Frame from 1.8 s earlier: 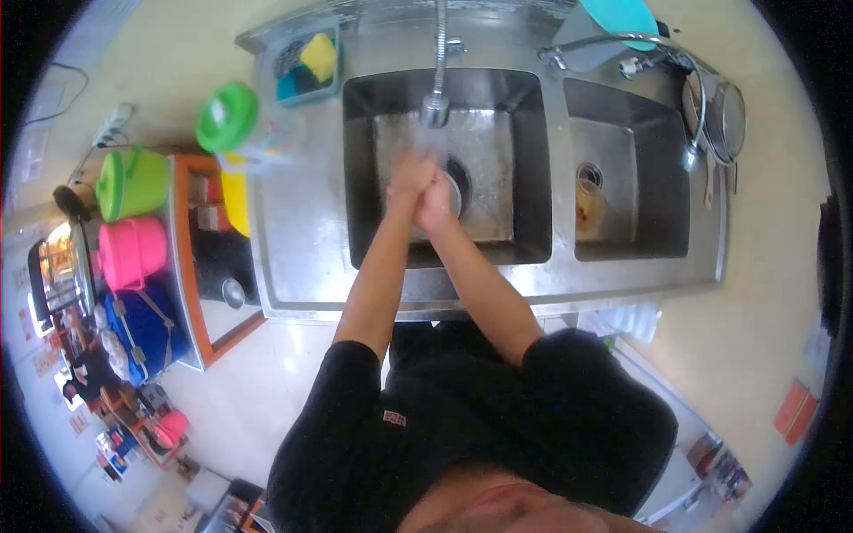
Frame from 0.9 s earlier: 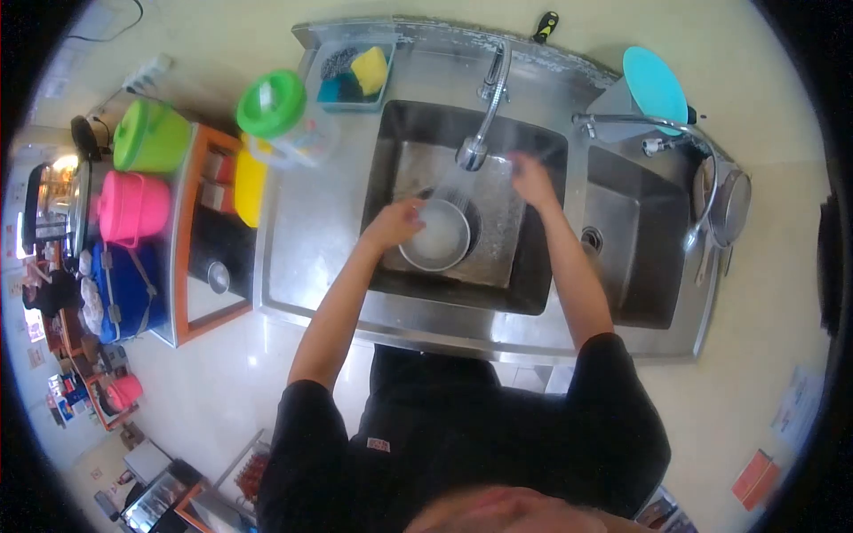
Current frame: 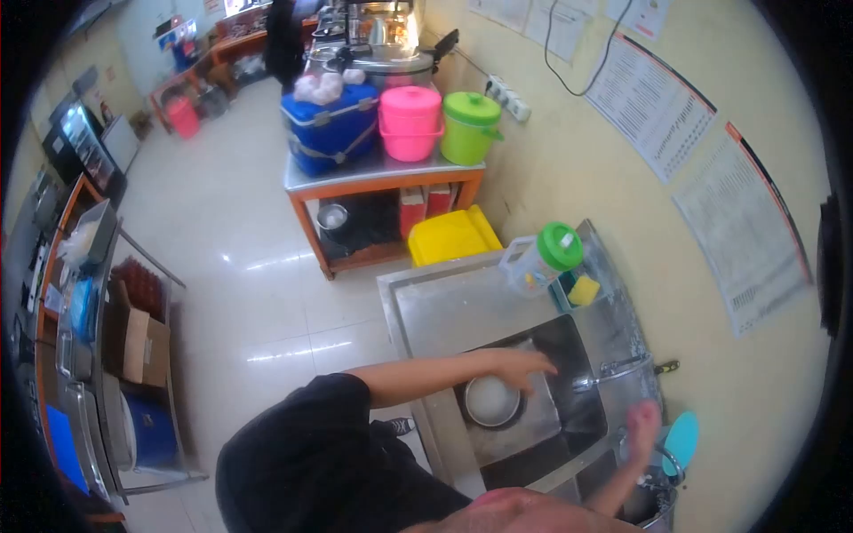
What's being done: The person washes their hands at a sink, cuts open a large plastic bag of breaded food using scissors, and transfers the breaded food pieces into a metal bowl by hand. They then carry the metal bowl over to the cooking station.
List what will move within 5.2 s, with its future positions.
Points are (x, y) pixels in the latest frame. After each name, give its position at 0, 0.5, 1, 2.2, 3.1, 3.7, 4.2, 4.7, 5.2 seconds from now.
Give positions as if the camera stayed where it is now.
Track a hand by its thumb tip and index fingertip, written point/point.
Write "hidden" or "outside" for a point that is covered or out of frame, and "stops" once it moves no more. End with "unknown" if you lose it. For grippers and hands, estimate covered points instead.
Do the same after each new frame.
left hand: (534, 383)/(549, 370) (247, 407)/(250, 388) unknown
right hand: (634, 411)/(642, 414) (468, 444)/(467, 426) unknown

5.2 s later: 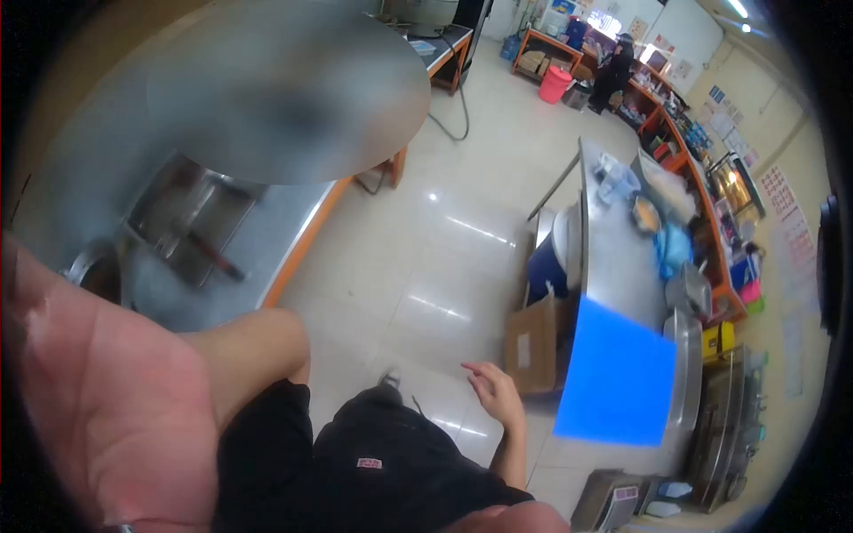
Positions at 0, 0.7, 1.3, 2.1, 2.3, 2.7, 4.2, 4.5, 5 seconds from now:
steel scissors: hidden hidden hidden hidden hidden hidden (388, 316) (385, 373) (350, 444)
right hand: (471, 376)/(467, 362) (541, 160)/(536, 157) (617, 134)/(615, 133) (626, 196)/(628, 191) (632, 204)/(632, 198) (639, 192)/(641, 188) (226, 286)/(208, 272) (216, 269)/(200, 254) (200, 178)/(199, 174)

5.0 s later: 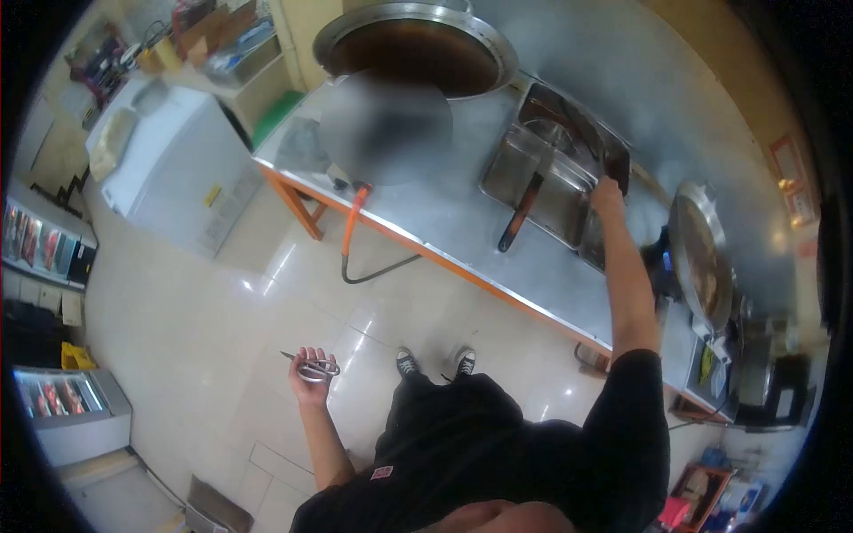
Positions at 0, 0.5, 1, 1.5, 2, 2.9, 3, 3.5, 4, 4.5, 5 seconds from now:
steel scissors: (312, 366) (357, 337) (403, 345) (424, 328) (408, 339) (405, 370) (395, 365) (315, 375) (324, 351) (255, 395) (164, 291)
round mesh skimmer: (576, 139) (679, 137) (738, 285) (743, 273) (730, 259) (727, 263) (729, 263) (739, 263) (688, 147) (561, 129) hidden
left hand: (296, 355)/(301, 350) (350, 328)/(357, 317) (398, 335)/(404, 325) (420, 316)/(429, 308) (401, 328)/(409, 318) (400, 366)/(403, 352) (388, 363)/(392, 348) (310, 370)/(314, 361) (320, 349)/(323, 346) (252, 392)/(250, 386) (162, 291)/(164, 281)
right hand: (599, 189)/(602, 187) (718, 226)/(716, 223) (743, 333)/(741, 333) (758, 349)/(754, 346) (746, 328)/(744, 326) (745, 326)/(743, 324) (744, 332)/(743, 330) (734, 331)/(734, 332) (686, 228)/(683, 238) (526, 210)/(543, 209) (167, 295)/(163, 282)

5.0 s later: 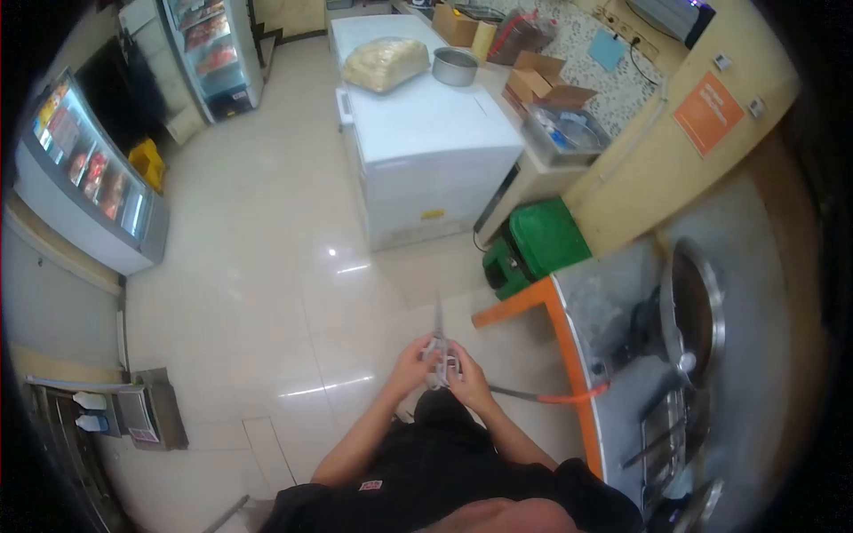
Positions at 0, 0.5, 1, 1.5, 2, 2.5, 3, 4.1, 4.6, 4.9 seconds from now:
steel scissors: (440, 352) (405, 182) (419, 106) (446, 62) (447, 73) (454, 105) (466, 132) (429, 106) (414, 110) (382, 68)
round metal bowl: (454, 65) (454, 65) (454, 65) (454, 65) (454, 68) (451, 97) (451, 97) (451, 97) (450, 91) (449, 101)
small clear plastic sheet: hidden hidden (440, 50) (440, 50) (440, 50) (440, 50) (455, 101) (442, 29) (443, 80) (443, 80)
left hand: (439, 352)/(438, 335) (398, 181)/(400, 179) (322, 92)/(326, 96) (343, 71)/(344, 78) (349, 91)/(352, 98) (447, 91)/(448, 93) (460, 88)/(461, 90) (433, 16)/(436, 15) (422, 53)/(432, 54) (347, 70)/(351, 72)
right hand: (448, 366)/(448, 345) (400, 188)/(405, 175) (412, 106)/(413, 111) (439, 59)/(451, 62) (439, 74)/(454, 75) (446, 109)/(459, 103) (457, 133)/(473, 131) (417, 107)/(434, 106) (411, 108)/(424, 110) (374, 67)/(378, 72)

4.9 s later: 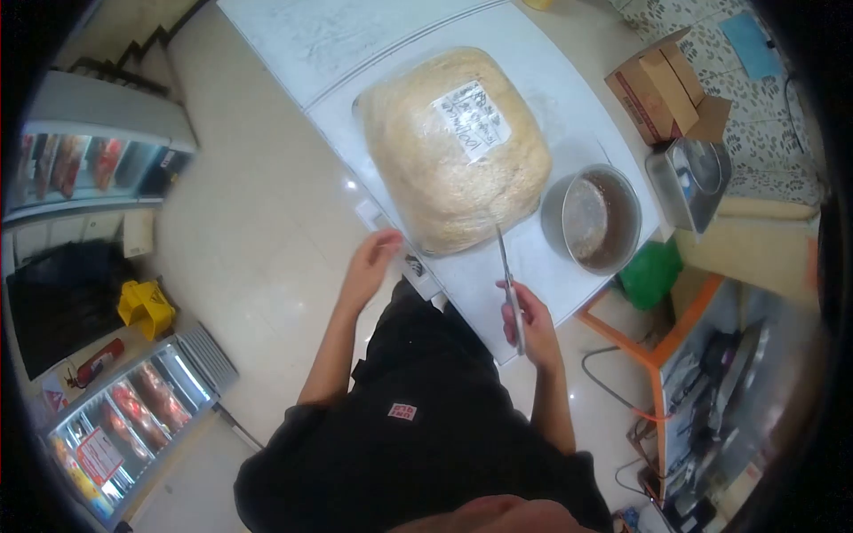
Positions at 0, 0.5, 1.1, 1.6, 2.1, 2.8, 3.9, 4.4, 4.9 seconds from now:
steel scissors: (510, 288) (480, 259) (468, 232) (449, 196) (431, 168) (491, 299) (479, 209) (517, 186) (537, 226)
left hand: (395, 248)/(399, 234) (441, 198)/(408, 146) (444, 199)/(407, 150) (441, 200)/(408, 149) (433, 205)/(408, 151) (440, 152)/(461, 134) (448, 166)/(465, 171) (450, 161)/(461, 164) (504, 128)/(514, 123)
right hand: (503, 310)/(500, 287) (476, 270)/(470, 266) (464, 247)/(459, 235) (445, 209)/(441, 206) (426, 174)/(424, 191) (494, 309)/(476, 299) (493, 223)/(468, 194) (542, 189)/(509, 174) (569, 227)/(522, 217)

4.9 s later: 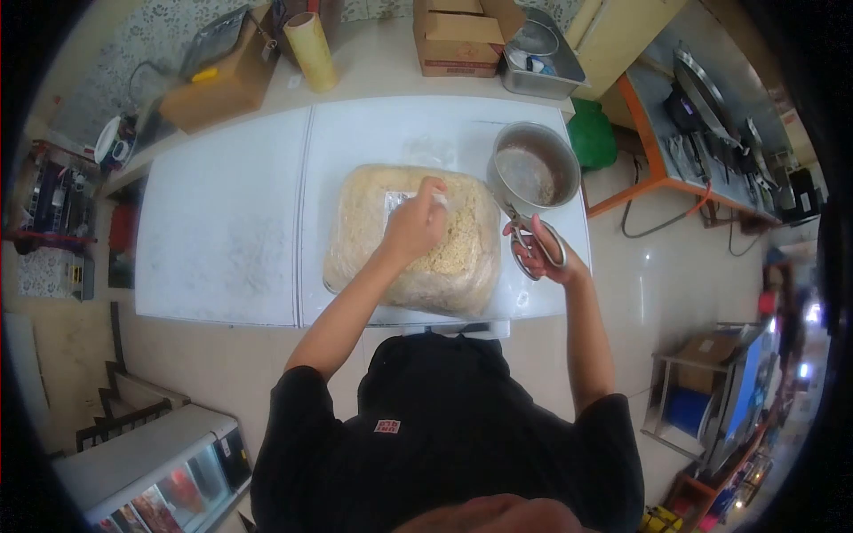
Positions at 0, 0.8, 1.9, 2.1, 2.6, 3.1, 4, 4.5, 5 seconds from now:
steel scissors: (522, 232) (509, 184) (476, 167) (466, 152) (479, 159) (467, 164) (492, 151) (388, 153) (381, 159)
large plastic bag of breaded food: (414, 240) (412, 239) (405, 237) (405, 235) (404, 235) (399, 231) (411, 237) stops
left hand: (441, 205)/(440, 194) (446, 219)/(464, 194) (459, 220)/(470, 203) (457, 223)/(468, 206) (364, 174)/(372, 180) (444, 208)/(451, 192) (307, 212)/(326, 210) (321, 228)/(331, 228) (321, 222)/(327, 222)
right hand: (538, 211)/(509, 236) (520, 173)/(502, 203) (497, 153)/(484, 187) (485, 139)/(469, 172) (496, 141)/(490, 177) (479, 144)/(475, 180) (503, 168)/(498, 152) (401, 164)/(391, 150) (521, 116)/(524, 101)

